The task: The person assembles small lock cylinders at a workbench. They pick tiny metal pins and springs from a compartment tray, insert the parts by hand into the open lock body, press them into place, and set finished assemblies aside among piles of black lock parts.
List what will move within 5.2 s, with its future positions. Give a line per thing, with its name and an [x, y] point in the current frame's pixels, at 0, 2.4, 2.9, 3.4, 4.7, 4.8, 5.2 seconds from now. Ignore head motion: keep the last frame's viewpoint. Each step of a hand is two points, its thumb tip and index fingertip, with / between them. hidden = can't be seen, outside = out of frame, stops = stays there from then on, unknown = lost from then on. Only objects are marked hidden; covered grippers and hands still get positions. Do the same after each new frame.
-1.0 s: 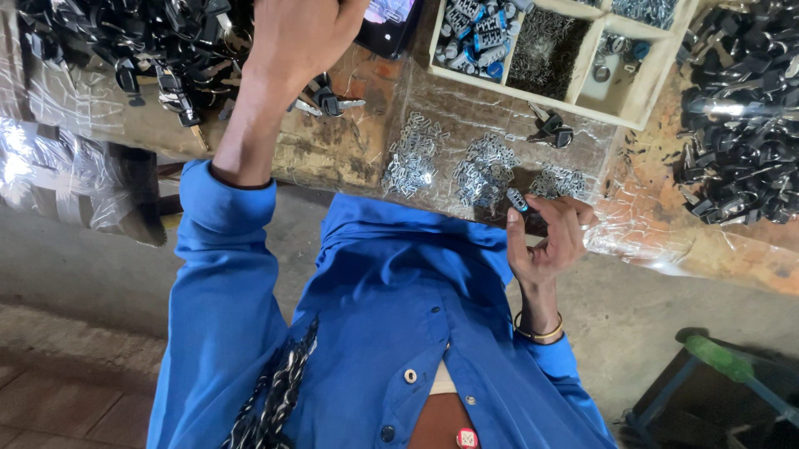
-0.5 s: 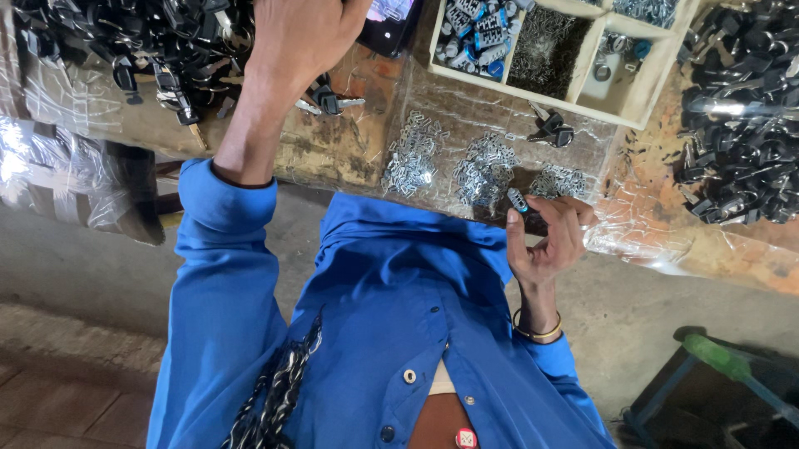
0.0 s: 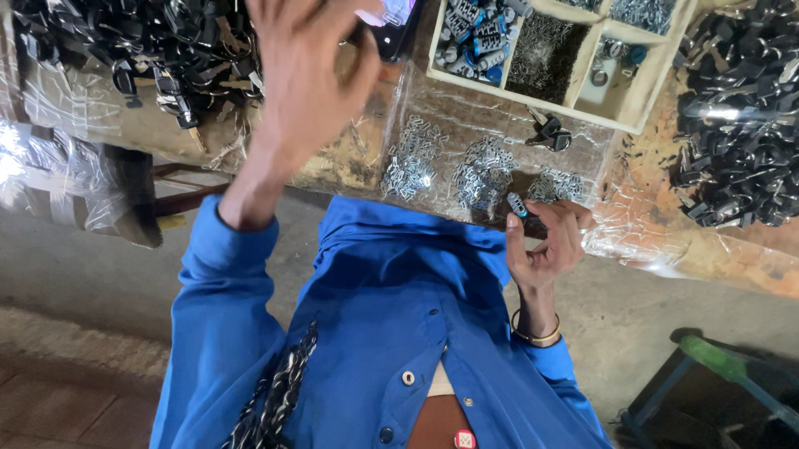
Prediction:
blue-tipped lock cylinder: [517, 205] [518, 203] [519, 203] [512, 209] [452, 227] stops
right hand: [512, 213]/[528, 204] [514, 212]/[529, 204] [515, 212]/[529, 204] [507, 221]/[525, 210] [492, 239]/[498, 233] [497, 242]/[497, 234] [472, 238]/[478, 233]

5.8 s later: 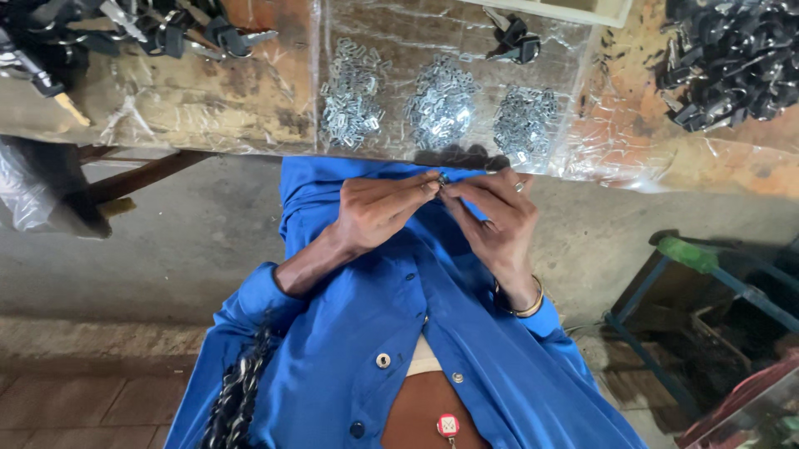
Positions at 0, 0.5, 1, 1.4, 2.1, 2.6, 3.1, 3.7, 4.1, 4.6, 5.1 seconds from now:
blue-tipped lock cylinder: [438, 181] [417, 169] [423, 165] [424, 163] [395, 155] [398, 151] [360, 154] [381, 158] [411, 161] [405, 148] [421, 158]
left hand: [428, 197]/[429, 188] [413, 182]/[407, 166] [412, 178]/[412, 156] [405, 182]/[414, 170] [391, 169]/[384, 151] [383, 170]/[386, 160] [355, 167]/[347, 153] [376, 172]/[368, 157] [406, 175]/[399, 155] [391, 166]/[391, 144] [411, 177]/[408, 162]
right hand: [446, 202]/[452, 190] [472, 179]/[472, 170] [436, 178]/[443, 159] [427, 179]/[437, 171] [425, 160]/[425, 153] [401, 170]/[407, 155] [391, 166]/[400, 135] [412, 163]/[419, 160] [450, 157]/[454, 149] [415, 163]/[424, 151] [434, 183]/[438, 169]

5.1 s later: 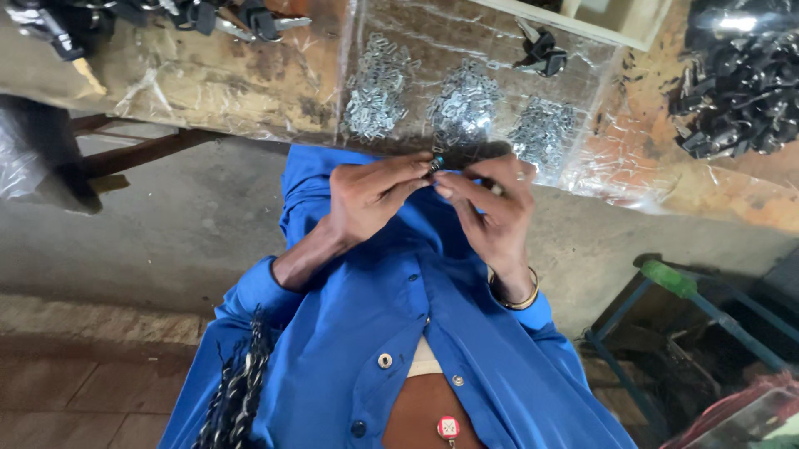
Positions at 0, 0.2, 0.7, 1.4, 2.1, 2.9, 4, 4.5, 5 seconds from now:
blue-tipped lock cylinder: [434, 162] [430, 157] [425, 158] [433, 160] [414, 166] [426, 176] [764, 22] hidden hidden
black-headed key set: [541, 52] [541, 52] [541, 52] [541, 52] [548, 55] [491, 178] [784, 44] hidden hidden
left hand: [422, 180]/[422, 165] [419, 169]/[416, 152] [421, 175]/[412, 154] [411, 176]/[421, 160] [415, 179]/[420, 152] [411, 172]/[370, 164] [239, 445]/[245, 441] outside outside
right hand: [445, 188]/[451, 174] [486, 165]/[501, 151] [476, 185]/[483, 181] [435, 176]/[453, 166] [536, 79]/[564, 52] [474, 189]/[493, 168] [740, 16]/outside unknown

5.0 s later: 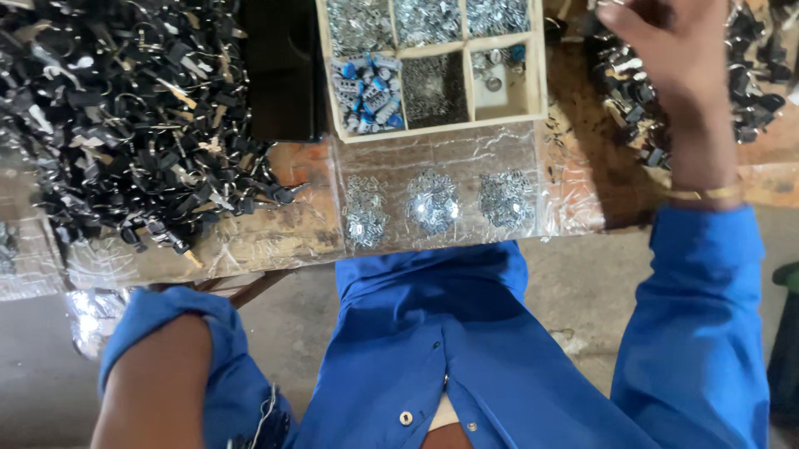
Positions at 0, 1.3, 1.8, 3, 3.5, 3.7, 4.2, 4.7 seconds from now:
blue-tipped lock cylinder: hidden [415, 85] [425, 83] [425, 94] stops
left hand: outside [418, 93]/[413, 75] [421, 99]/[417, 75] [427, 104]/[419, 88] [431, 104]/[422, 90] [430, 100]/[423, 85] [431, 106]/[422, 92] [431, 104]/[424, 91]
right hand: [608, 18]/[618, 4] [442, 84]/[443, 73] [451, 82]/[445, 71] [443, 95]/[434, 79] [441, 97]/[431, 86] [441, 94]/[433, 82] [447, 100]/[435, 84] [441, 102]/[431, 91]

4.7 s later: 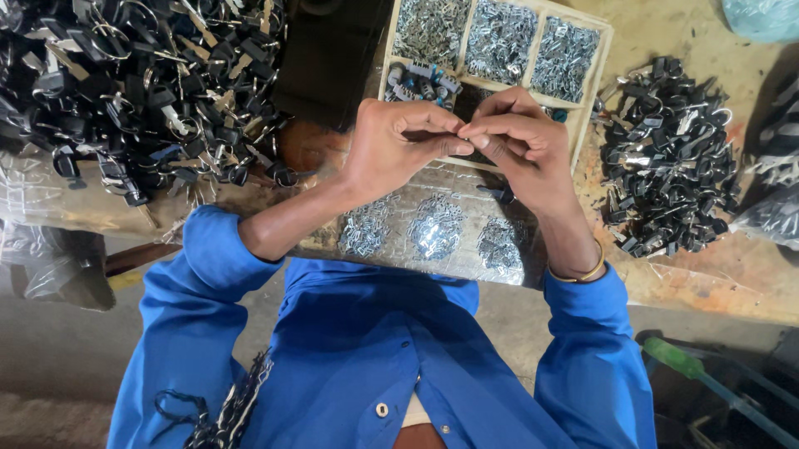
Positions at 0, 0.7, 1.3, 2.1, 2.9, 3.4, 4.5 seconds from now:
right hand: [470, 143]/[468, 131] [495, 116]/[505, 113] [473, 135]/[473, 124] [474, 142]/[475, 131] [501, 120]/[495, 107] [488, 129]/[488, 121] [482, 143]/[476, 129]

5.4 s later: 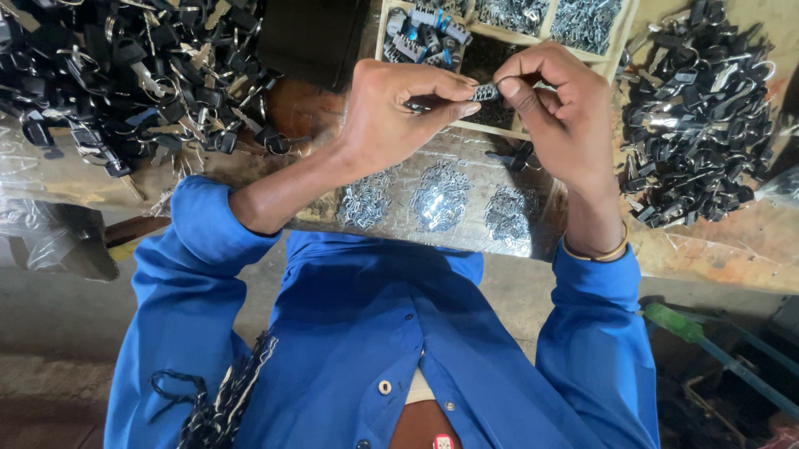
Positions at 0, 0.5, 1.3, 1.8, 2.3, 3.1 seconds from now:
blue-tipped lock cylinder: [484, 92] [482, 86] [412, 184] [396, 248] [403, 244] [417, 242]
left hand: [470, 104]/[468, 87] [468, 96]/[464, 79] [400, 193]/[395, 173] [389, 258]/[387, 240] [397, 256]/[392, 242] [407, 255]/[407, 241]
right hand: [506, 85]/[505, 82] [547, 75]/[534, 40] [448, 252]/[462, 237] [437, 260]/[450, 242] [453, 254]/[451, 251] [428, 253]/[440, 245]

